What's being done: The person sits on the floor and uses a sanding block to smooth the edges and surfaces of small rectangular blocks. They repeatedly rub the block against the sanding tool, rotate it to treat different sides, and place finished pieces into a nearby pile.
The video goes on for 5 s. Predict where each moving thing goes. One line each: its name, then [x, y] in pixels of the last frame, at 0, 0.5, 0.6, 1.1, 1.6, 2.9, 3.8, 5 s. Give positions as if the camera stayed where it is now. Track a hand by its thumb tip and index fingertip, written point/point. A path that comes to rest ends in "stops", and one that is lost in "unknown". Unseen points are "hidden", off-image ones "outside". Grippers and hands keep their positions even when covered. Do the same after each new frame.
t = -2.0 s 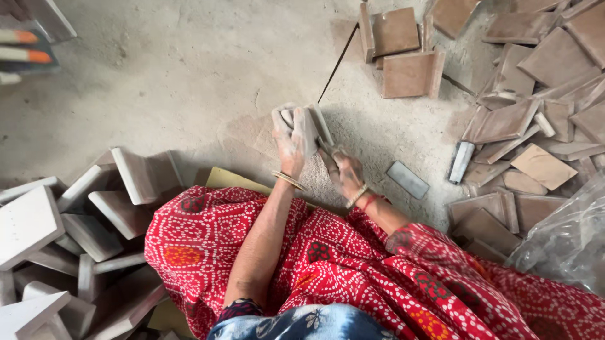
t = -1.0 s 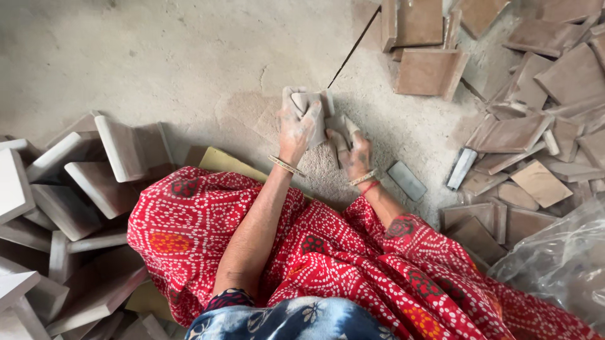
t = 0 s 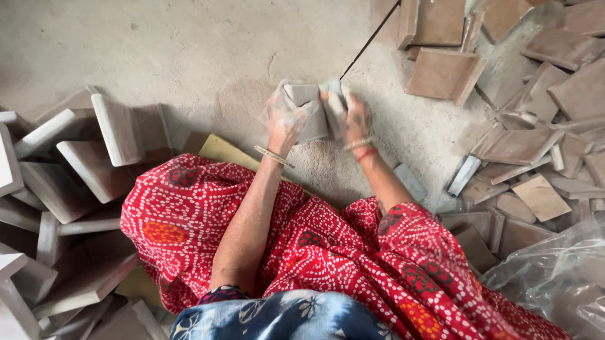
T-shaped pinkish-grey stone block: [308, 110] [311, 104] [316, 92] [322, 95] [320, 96] [323, 106] [317, 110] [293, 108]
grey sanding block: [333, 104] [336, 152] [342, 147] [348, 104] [348, 96] [329, 139] [324, 118] [318, 122]
left hand: [311, 105]/[298, 89] [304, 98]/[297, 76] [306, 105]/[306, 81] [327, 113]/[314, 95] [324, 111]/[310, 98] [331, 97]/[313, 72] [328, 99]/[320, 82] [293, 103]/[276, 82]
right hand: [336, 94]/[342, 89] [331, 149]/[342, 137] [338, 142]/[347, 139] [350, 92]/[353, 97] [351, 93]/[365, 83] [326, 133]/[335, 121] [319, 116]/[328, 107] [322, 113]/[323, 112]

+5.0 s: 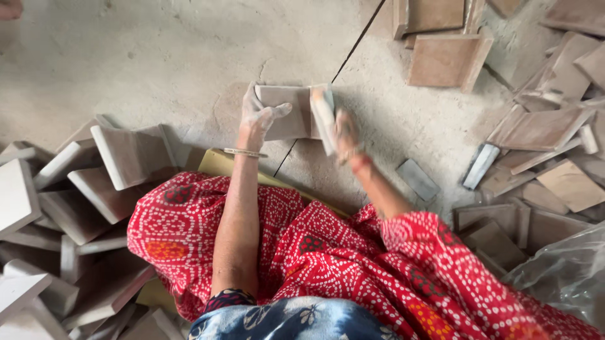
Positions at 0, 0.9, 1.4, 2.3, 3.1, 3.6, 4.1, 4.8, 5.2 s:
T-shaped pinkish-grey stone block: [293, 111] [302, 109] [293, 108] [314, 106] [325, 118] [310, 129] [310, 118] [303, 114] [311, 128]
grey sanding block: [324, 121] [345, 146] [331, 103] [340, 158] [345, 136] [367, 130] [317, 139] [312, 107] [321, 115]
left hand: [293, 107]/[275, 87] [301, 96]/[279, 80] [301, 97]/[276, 87] [307, 97]/[288, 83] [325, 115]/[300, 103] [296, 94]/[291, 96] [287, 99]/[310, 85] [284, 92]/[307, 81] [318, 111]/[310, 91]
right hand: [327, 111]/[329, 110] [343, 130]/[345, 134] [335, 97]/[335, 96] [344, 142]/[342, 143] [355, 131]/[357, 130] [361, 116]/[362, 118] [316, 131]/[319, 107] [299, 100]/[297, 98] [326, 116]/[329, 104]

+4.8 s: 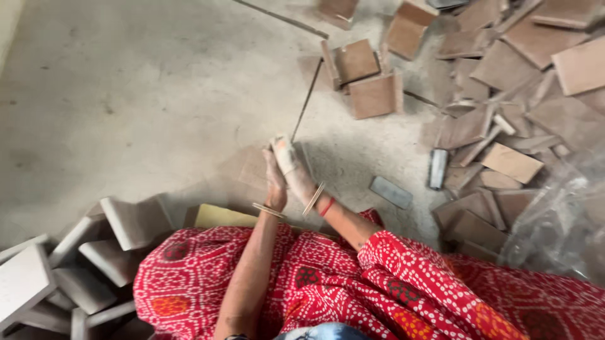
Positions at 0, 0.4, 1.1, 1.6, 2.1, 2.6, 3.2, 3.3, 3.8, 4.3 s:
T-shaped pinkish-grey stone block: [277, 162] [287, 173] [297, 161] [294, 158] [301, 146] [268, 154] [82, 316] [81, 324] stops
grey sanding block: [285, 157] [294, 162] [347, 157] [297, 168] [319, 130] [343, 136] [332, 150] [332, 149] [334, 148] [340, 153]
left hand: [258, 151]/[277, 140] [291, 160]/[281, 147] [292, 159]/[289, 149] [285, 154]/[295, 144] [324, 136]/[313, 120] [264, 136]/[256, 134] [163, 272]/[117, 313] [169, 275]/[120, 316] outside unknown
right hand: [272, 153]/[271, 154] [298, 163]/[298, 152] [338, 144]/[334, 139] [297, 159]/[291, 161] [310, 127]/[302, 129] [350, 115]/[339, 120] [330, 126]/[327, 134] [331, 127]/[327, 134] [331, 130]/[332, 126] [335, 135]/[341, 131]

